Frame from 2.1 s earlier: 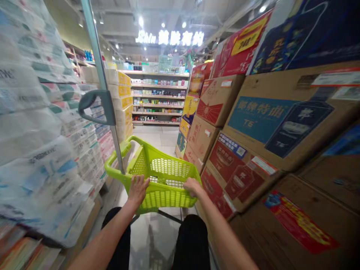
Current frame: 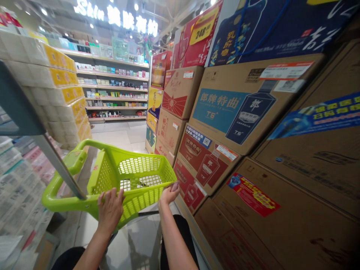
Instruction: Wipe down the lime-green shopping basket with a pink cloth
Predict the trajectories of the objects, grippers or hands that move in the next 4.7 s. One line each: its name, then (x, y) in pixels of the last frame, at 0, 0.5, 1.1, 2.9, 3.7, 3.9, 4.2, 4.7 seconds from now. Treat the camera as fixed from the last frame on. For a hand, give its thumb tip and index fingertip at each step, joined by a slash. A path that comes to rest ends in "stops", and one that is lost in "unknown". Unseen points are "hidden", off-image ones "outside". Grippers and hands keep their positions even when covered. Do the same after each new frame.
lime-green wheeled shopping basket: (118, 178) (118, 177) (120, 181) (109, 169) (108, 173) (109, 172) (110, 173) (112, 175)
pink cloth: (174, 187) (168, 188) (147, 191) hidden (135, 170) (139, 177) (143, 170) (159, 162)
left hand: (121, 198)/(123, 192) (121, 198)/(122, 193) (101, 203)/(93, 197) (107, 200)/(109, 199) (124, 206)/(124, 196) (126, 208)/(122, 193) (127, 207)/(115, 202) (149, 200)/(139, 200)
right hand: (173, 186)/(180, 182) (150, 182)/(154, 177) (149, 190)/(148, 182) unknown

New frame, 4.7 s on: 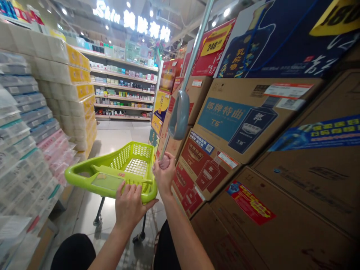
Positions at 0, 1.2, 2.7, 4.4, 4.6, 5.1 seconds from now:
lime-green wheeled shopping basket: (121, 169) (112, 167) (113, 166) stops
pink cloth: (164, 162) (161, 148) (160, 168) (160, 176) (160, 175) (156, 172)
left hand: (152, 196)/(143, 195) (131, 198)/(131, 195) (135, 191)/(134, 189) (133, 193)/(134, 190) (134, 193)/(135, 190) (135, 191)/(135, 188)
right hand: (158, 162)/(164, 155) (154, 149)/(160, 143) (157, 167)/(157, 162) (156, 169)/(154, 176) (158, 170)/(156, 175) (152, 174)/(149, 178)

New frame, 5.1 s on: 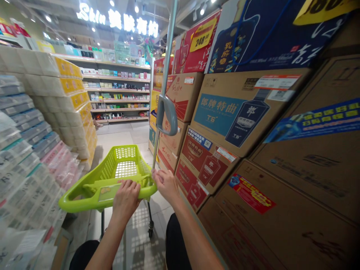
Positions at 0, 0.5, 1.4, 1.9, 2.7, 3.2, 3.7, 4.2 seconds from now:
lime-green wheeled shopping basket: (117, 174) (115, 176) (117, 173) (116, 175) (114, 175) (113, 184) (115, 183) (116, 182)
left hand: (139, 196)/(139, 193) (138, 197)/(138, 194) (139, 191)/(137, 180) (130, 192)/(124, 178) (136, 190)/(128, 179) (143, 195)/(131, 185) (145, 195)/(134, 186) (143, 193)/(133, 183)

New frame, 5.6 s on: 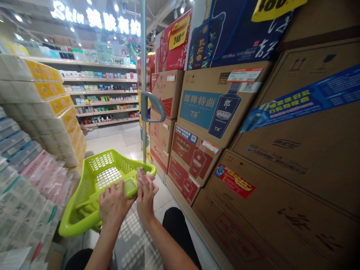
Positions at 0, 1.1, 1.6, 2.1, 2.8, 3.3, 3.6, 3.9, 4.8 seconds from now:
pink cloth: (145, 180) (151, 179) (148, 180) (147, 179) (145, 179) (143, 177) (151, 168) (145, 155) (125, 188)
left hand: (135, 191)/(123, 182) (129, 197)/(129, 178) (130, 198)/(130, 178) (131, 198)/(131, 178) (133, 196)/(132, 179) (128, 202)/(115, 188) (116, 210)/(106, 194) (106, 212)/(99, 193) (119, 197)/(120, 188)
right hand: (144, 180)/(142, 172) (161, 172)/(154, 169) (157, 173)/(148, 177) unknown

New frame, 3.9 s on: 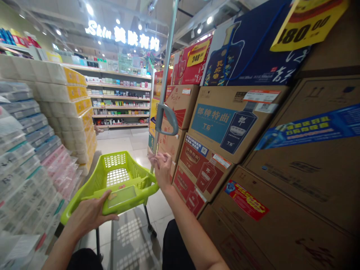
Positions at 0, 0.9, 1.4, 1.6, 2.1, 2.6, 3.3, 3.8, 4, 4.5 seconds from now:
pink cloth: (156, 160) (136, 189) (137, 189) (137, 190) (131, 192) (140, 228) (126, 239) (130, 244) (133, 250) (131, 246)
left hand: (114, 210)/(109, 191) (130, 197)/(131, 188) (131, 196)/(130, 188) (132, 196)/(131, 188) (130, 193)/(128, 184) (139, 228)/(139, 210) (113, 231)/(111, 223) (136, 260)/(131, 224) (133, 252)/(128, 224) (123, 241)/(118, 237)
right hand: (154, 161)/(151, 159) (145, 157)/(143, 161) (139, 156)/(134, 161) (134, 154)/(129, 159) (127, 204)/(122, 186) (157, 211)/(139, 209) (148, 224)/(150, 214) (126, 250)/(129, 234) (142, 230)/(137, 231) (145, 228)/(141, 228)

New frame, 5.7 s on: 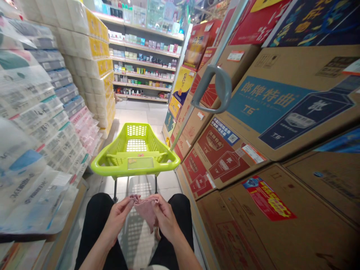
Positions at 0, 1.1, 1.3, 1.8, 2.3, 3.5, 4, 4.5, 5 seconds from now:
pink cloth: (147, 210) (139, 224) (142, 211) (139, 212) (144, 227) (171, 192) (146, 158) (142, 155) (169, 158)
left hand: (137, 202)/(139, 198) (129, 203)/(140, 205) (135, 209)/(138, 206) (133, 206)/(136, 199) (131, 207)/(136, 200) (133, 192)/(131, 184) (134, 156)/(132, 161) (137, 153)/(135, 158) (136, 153)/(134, 158)
right hand: (154, 199)/(146, 201) (155, 198)/(143, 209) (148, 204)/(147, 201) (148, 208)/(145, 204) (159, 213)/(154, 219) (171, 185)/(171, 180) (146, 165)/(141, 159) (141, 153)/(140, 152) (172, 164)/(168, 155)

